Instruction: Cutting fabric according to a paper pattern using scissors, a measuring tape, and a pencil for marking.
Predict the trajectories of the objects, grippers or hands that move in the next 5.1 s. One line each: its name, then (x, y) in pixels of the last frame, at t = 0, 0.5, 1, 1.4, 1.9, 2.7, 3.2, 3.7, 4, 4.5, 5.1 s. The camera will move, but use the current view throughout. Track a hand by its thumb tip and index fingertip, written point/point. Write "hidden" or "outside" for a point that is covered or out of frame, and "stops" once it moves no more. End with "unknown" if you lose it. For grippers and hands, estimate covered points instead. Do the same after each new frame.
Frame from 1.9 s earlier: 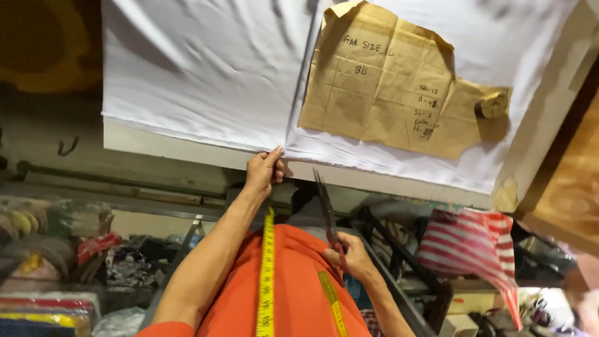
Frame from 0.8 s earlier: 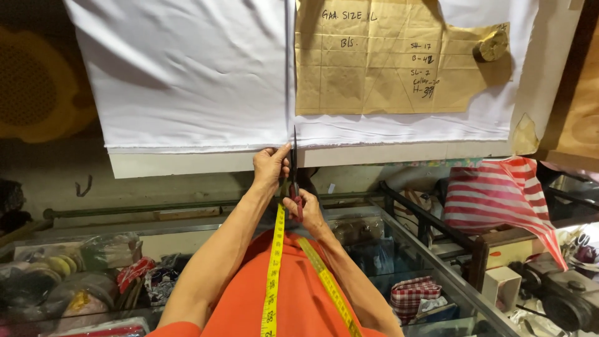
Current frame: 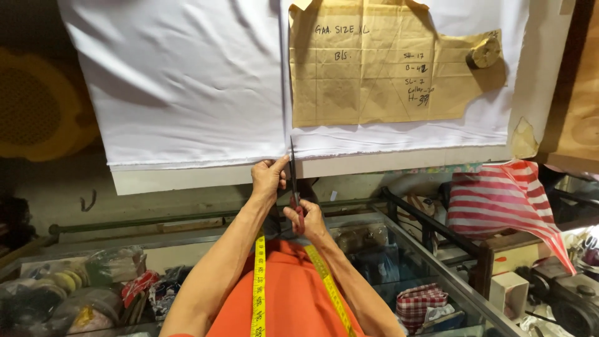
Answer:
red-handled scissors: (294, 183) (294, 179) (294, 171) (293, 158) (294, 147) (293, 134) (291, 122) (290, 110) (292, 103) (290, 92) (290, 85)
large white fabric: (187, 80) (187, 83) (186, 85) (186, 72) (183, 68) (184, 66) stops
right hand: (281, 211)/(292, 217) (280, 204)/(293, 212) (280, 193)/(292, 204) (278, 178)/(289, 192) (282, 167)/(290, 180) (281, 158)/(290, 171) (278, 146)/(290, 159) (277, 134)/(289, 148) (278, 118)/(286, 136) (276, 108)/(285, 126) (283, 99)/(288, 122)

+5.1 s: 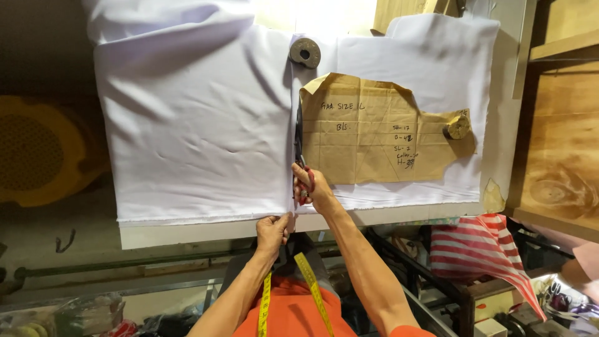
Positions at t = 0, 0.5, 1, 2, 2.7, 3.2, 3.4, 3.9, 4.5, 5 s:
red-handled scissors: (299, 152) (297, 143) (299, 131) (299, 132) (299, 132) (298, 129) (296, 129) (295, 139) (294, 130) (287, 126)
dark round metal weight with hole: (304, 53) (304, 53) (304, 53) (304, 53) (301, 58) (243, 46) (244, 50) (238, 52) (246, 53) (340, 85)
large white fabric: (197, 118) (195, 118) (195, 115) (190, 94) stops
left hand: (289, 215)/(287, 224) (290, 214)/(287, 226) (287, 216)/(286, 226) (280, 109)/(283, 103) (291, 66)/(304, 45) (245, 61)/(241, 24) (251, 64)/(244, 22) (303, 80)/(303, 79) (261, 66)/(254, 39) (344, 87)/(349, 84)
right hand: (293, 163)/(295, 183) (287, 155)/(294, 173) (289, 142)/(293, 161) (284, 147)/(294, 162) (284, 149)/(295, 163) (284, 147)/(295, 161) (283, 148)/(295, 161) (281, 153)/(292, 163) (281, 153)/(290, 161) (283, 156)/(291, 167)

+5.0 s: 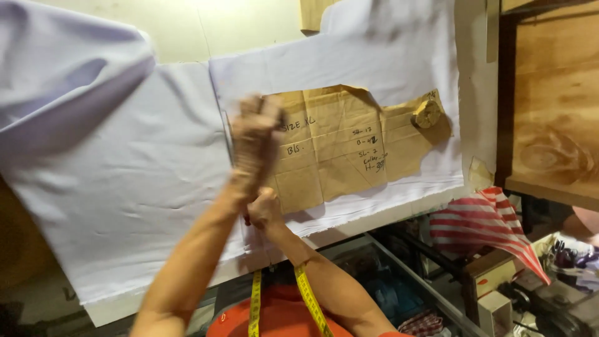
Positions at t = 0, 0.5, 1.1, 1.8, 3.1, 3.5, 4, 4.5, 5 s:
red-handled scissors: (234, 164) (239, 169) (241, 161) (245, 173) (241, 160) (242, 157) (239, 160) stops
dark round metal weight with hole: (273, 117) (317, 126) (291, 126) stops
left hand: (276, 121)/(279, 120) (325, 131)/(326, 125) (284, 119)/(286, 108) (219, 100)/(221, 92) (207, 98)/(204, 78) (206, 98)/(205, 79) (217, 100)/(218, 90) stops
right hand: (237, 198)/(248, 208) (230, 205)/(247, 212) (234, 204)/(249, 208) (234, 199)/(251, 206) (229, 186)/(248, 198) (232, 185)/(250, 196) (227, 188)/(245, 199) stops

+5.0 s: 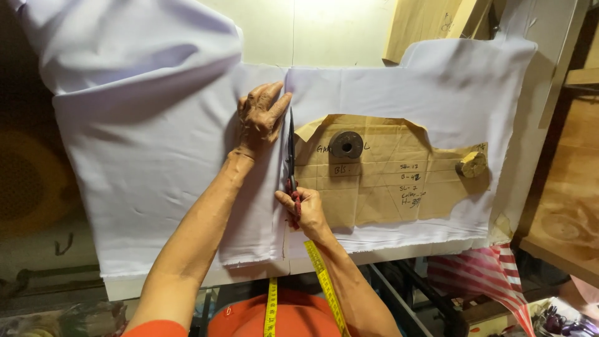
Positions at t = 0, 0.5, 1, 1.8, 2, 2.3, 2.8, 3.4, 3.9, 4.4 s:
red-handled scissors: (291, 168) (293, 171) (297, 173) (295, 147) (294, 139) (293, 138) (294, 130) (293, 128) (290, 150) (269, 194)
large white fabric: (166, 140) (166, 140) (166, 140) (170, 142) (170, 142) (168, 142) (171, 142) (173, 140) (165, 141) (150, 142)
left hand: (284, 106)/(291, 97) (283, 105)/(290, 91) (279, 125)/(281, 117) (285, 140)/(283, 145) (282, 146)/(284, 151) (283, 164)/(286, 164) (287, 175)/(285, 173) (287, 182)/(288, 179) (268, 174)/(271, 178) (210, 164)/(211, 162)
right hand: (273, 192)/(289, 208) (280, 191)/(292, 209) (283, 199)/(292, 211) (279, 168)/(292, 185) (277, 157)/(288, 177) (274, 160)/(288, 179) (278, 150)/(290, 169) (276, 148)/(292, 169) (274, 180)/(290, 191) (255, 226)/(270, 230)

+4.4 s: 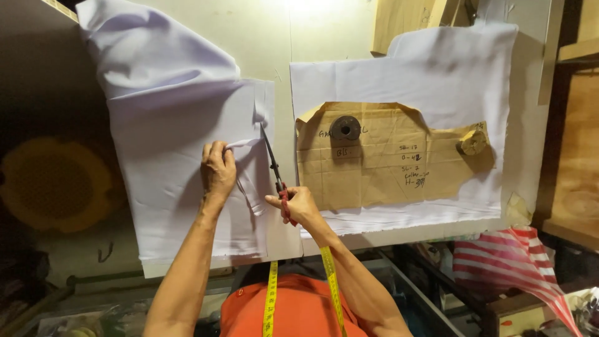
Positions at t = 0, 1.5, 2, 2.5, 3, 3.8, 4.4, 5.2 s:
red-handled scissors: (276, 170) (249, 140) stops
large white fabric: (178, 140) (190, 131) stops
left hand: (227, 151)/(227, 149) (280, 150)/(286, 143) (288, 123)/(307, 108) (303, 125)/(306, 109) (304, 129)/(305, 109) (304, 153)/(307, 109) (297, 151)/(314, 143) (303, 190)/(316, 150)
right hand: (266, 200)/(279, 205) (298, 143)/(300, 123) (299, 141)/(302, 119) (300, 143)/(303, 126) (300, 182)/(302, 168) (298, 227)/(299, 215) (313, 254)/(314, 250) (296, 258)/(296, 253)

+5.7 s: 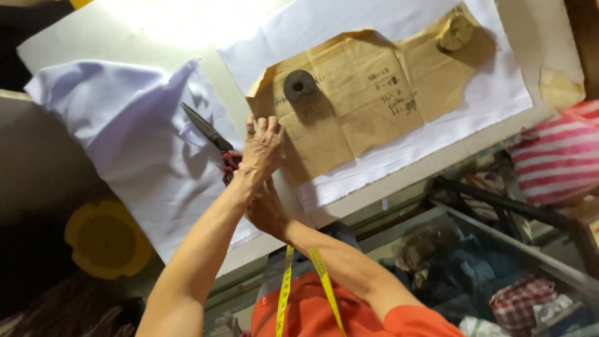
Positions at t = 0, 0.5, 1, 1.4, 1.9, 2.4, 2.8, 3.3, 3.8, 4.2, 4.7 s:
red-handled scissors: (220, 143) (216, 142) (217, 146) (252, 237) (279, 246) (278, 224) (277, 221) (278, 222) (279, 221) (279, 221) (285, 219)
left hand: (281, 159)/(278, 128) (272, 144)/(280, 112) (281, 164)/(289, 108) (294, 156)/(285, 103) (296, 168)/(312, 149) stops
right hand: (245, 200)/(236, 183) (224, 186)/(221, 175) (219, 186)/(225, 183) (239, 264)/(257, 254) (254, 251)/(258, 253) (254, 225)/(259, 230) (253, 220)/(256, 228) (253, 218)/(256, 227) (254, 221)/(256, 230) (255, 220)/(257, 230) (262, 216)/(266, 225)

